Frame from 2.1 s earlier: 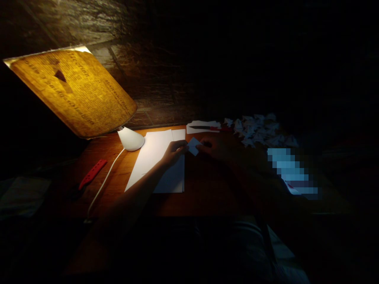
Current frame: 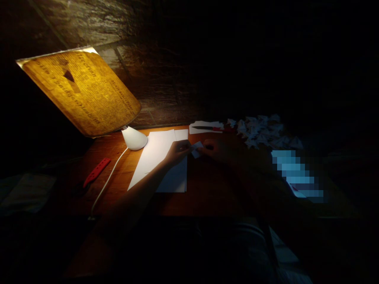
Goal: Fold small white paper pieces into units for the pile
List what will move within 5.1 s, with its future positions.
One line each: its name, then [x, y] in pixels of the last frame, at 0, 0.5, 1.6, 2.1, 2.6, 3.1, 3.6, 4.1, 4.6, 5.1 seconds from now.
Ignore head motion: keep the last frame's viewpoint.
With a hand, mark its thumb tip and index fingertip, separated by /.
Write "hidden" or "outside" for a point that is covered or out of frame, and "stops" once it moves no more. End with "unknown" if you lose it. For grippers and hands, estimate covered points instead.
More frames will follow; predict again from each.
small white folded paper piece: [197, 150] [197, 151] [199, 156] stops
left hand: [196, 147]/[189, 153] [195, 149]/[190, 154] [197, 154]/[200, 153] [199, 154]/[200, 154] [200, 155]/[199, 154] [196, 156]/[199, 155] stops
right hand: [197, 149]/[199, 152] [197, 151]/[203, 154] [203, 150]/[201, 148] [203, 151]/[201, 149] [202, 151]/[202, 151] [203, 151]/[201, 151] [203, 152]/[202, 152] [205, 153]/[202, 153] stops

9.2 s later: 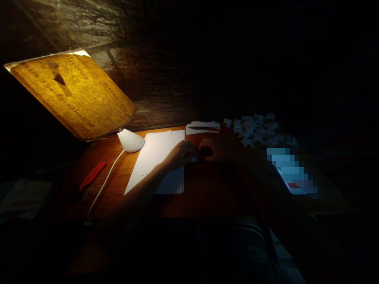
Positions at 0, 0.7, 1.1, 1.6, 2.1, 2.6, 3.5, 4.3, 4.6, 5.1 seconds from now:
small white folded paper piece: [194, 159] [193, 158] [193, 158] [193, 158] [193, 158] [193, 158] [195, 158] [196, 159] [199, 159] [202, 160]
right hand: [203, 158]/[199, 155] [202, 157]/[199, 155] [203, 157]/[198, 155] [203, 157]/[199, 155] [203, 157]/[199, 155] [203, 156]/[199, 155] [203, 155]/[200, 156] [202, 153]/[201, 153] [203, 150]/[202, 151] [204, 148]/[203, 151]

